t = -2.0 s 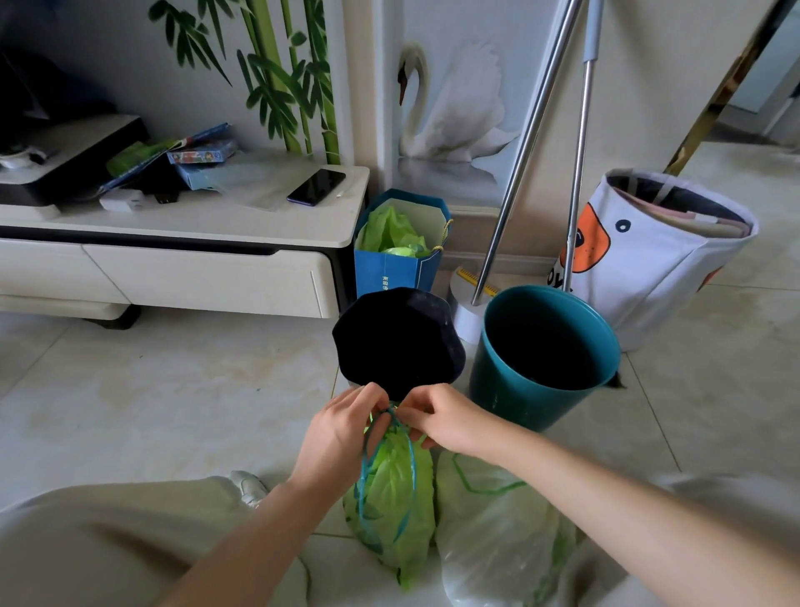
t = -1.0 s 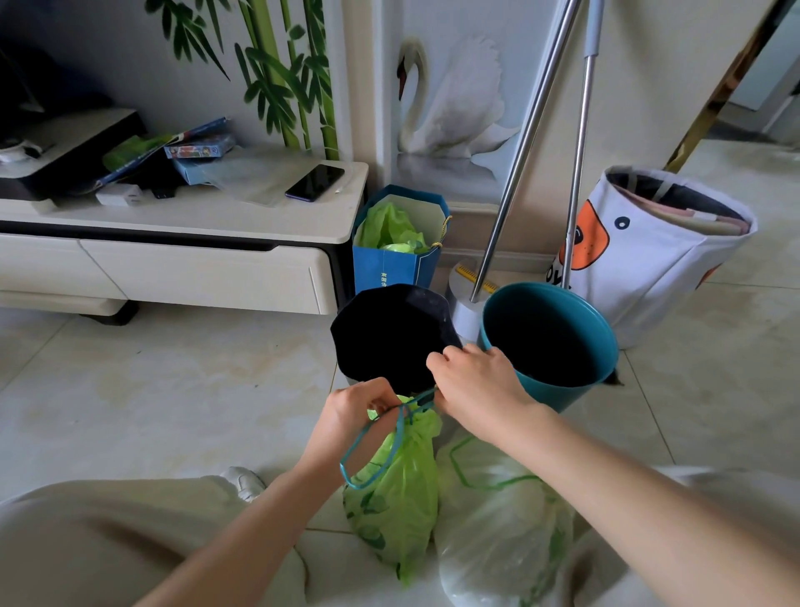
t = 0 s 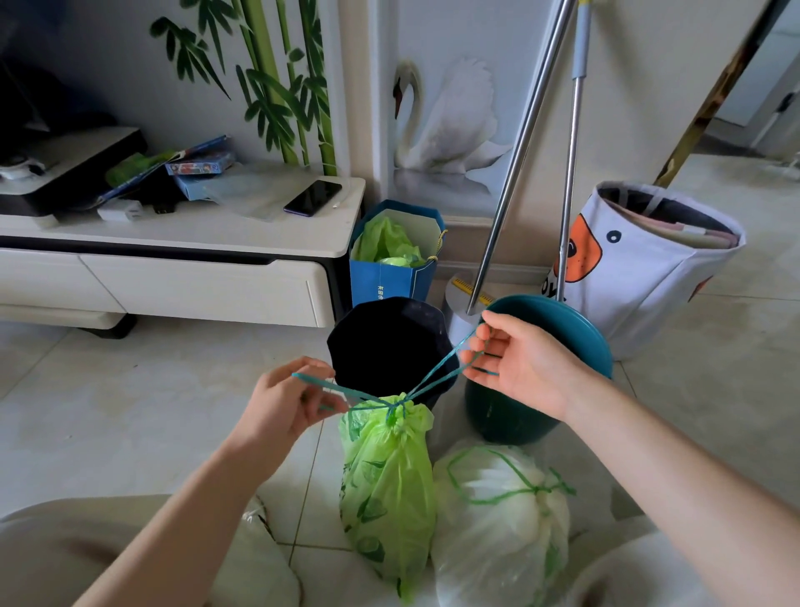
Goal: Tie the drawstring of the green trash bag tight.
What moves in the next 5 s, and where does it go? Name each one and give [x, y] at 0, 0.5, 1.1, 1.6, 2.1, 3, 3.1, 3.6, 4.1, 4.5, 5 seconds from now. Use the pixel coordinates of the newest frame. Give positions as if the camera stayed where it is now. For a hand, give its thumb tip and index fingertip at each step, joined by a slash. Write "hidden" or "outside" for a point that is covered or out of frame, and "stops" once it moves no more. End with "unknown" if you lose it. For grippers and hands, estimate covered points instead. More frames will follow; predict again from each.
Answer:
green trash bag: [389, 488] [386, 492] [395, 521] [395, 520] [404, 515] [399, 512] [396, 509] [393, 506] [394, 506] [399, 514] [525, 559]
white trash bag with green print: [500, 528] [500, 528] [500, 528] [500, 528] [500, 528] [498, 557] [497, 559] [496, 555] [494, 553] [499, 562] outside
left hand: [316, 384]/[330, 384] [280, 458]/[279, 465] [406, 362]/[428, 398] [400, 345]/[412, 350] [422, 354]/[438, 349] [415, 350]/[434, 351] [413, 350]/[431, 350] [419, 349]/[435, 349] [423, 359]/[437, 352] [439, 374]/[448, 382] [651, 389]/[635, 412]
right hand: [477, 317]/[488, 337] [497, 377]/[496, 386] [453, 366]/[439, 377] [459, 413]/[441, 412] [588, 475]/[593, 519] [503, 387]/[489, 414] [498, 378]/[482, 406] [526, 361]/[554, 411] [484, 466]/[506, 467] [523, 457]/[522, 471] [785, 429]/outside

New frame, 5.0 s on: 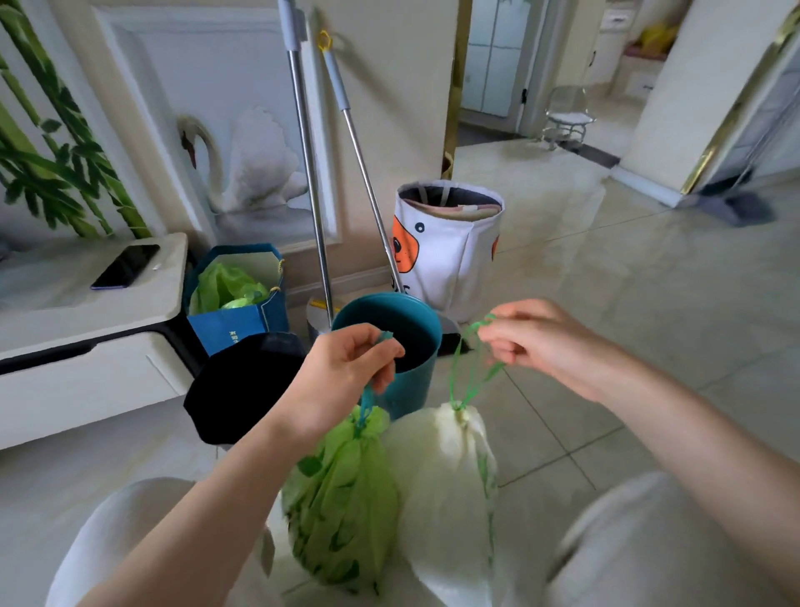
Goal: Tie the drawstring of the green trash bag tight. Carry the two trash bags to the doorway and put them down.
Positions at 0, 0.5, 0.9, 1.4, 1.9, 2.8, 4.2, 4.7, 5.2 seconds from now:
green trash bag: [342, 498] [516, 422] [554, 305] [684, 126] outside hidden hidden hidden hidden
white trash bag with green print: [448, 498] [660, 440] [628, 319] [743, 112] outside hidden hidden hidden hidden
left hand: [395, 341]/[395, 360] [536, 270]/[524, 285] [596, 222]/[583, 232] [729, 79]/[705, 110] outside unknown
right hand: [477, 335]/[504, 345] [607, 273]/[614, 279] [643, 250]/[662, 251] outside outside unknown

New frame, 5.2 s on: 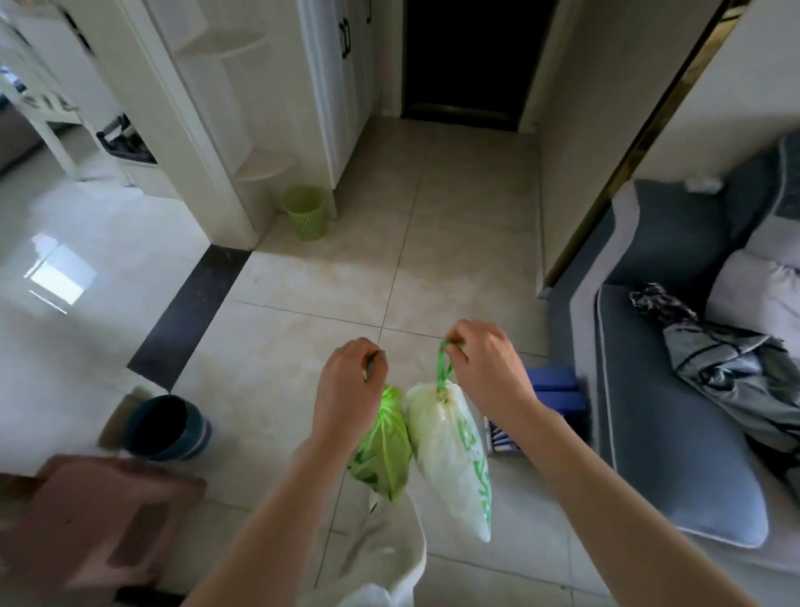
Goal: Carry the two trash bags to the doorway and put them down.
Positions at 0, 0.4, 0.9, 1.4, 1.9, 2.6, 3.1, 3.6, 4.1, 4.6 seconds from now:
green trash bag: [384, 448] [409, 261] [449, 144] [457, 75] [464, 28] outside outside outside [414, 20] [407, 33]
white trash bag with green print: [450, 453] [458, 261] [484, 143] [483, 83] [485, 31] outside outside outside [430, 13] [424, 29]
left hand: [378, 357]/[382, 367] [416, 206]/[420, 214] [442, 107]/[443, 113] [454, 49]/[455, 53] [459, 7]/[460, 11] outside outside outside [409, 19]/[409, 20] [400, 30]/[400, 33]
right hand: [452, 343]/[449, 347] [473, 203]/[471, 207] [481, 101]/[478, 105] [483, 48]/[482, 51] [482, 5]/[481, 8] outside outside outside [430, 6]/[429, 9] [418, 22]/[417, 25]

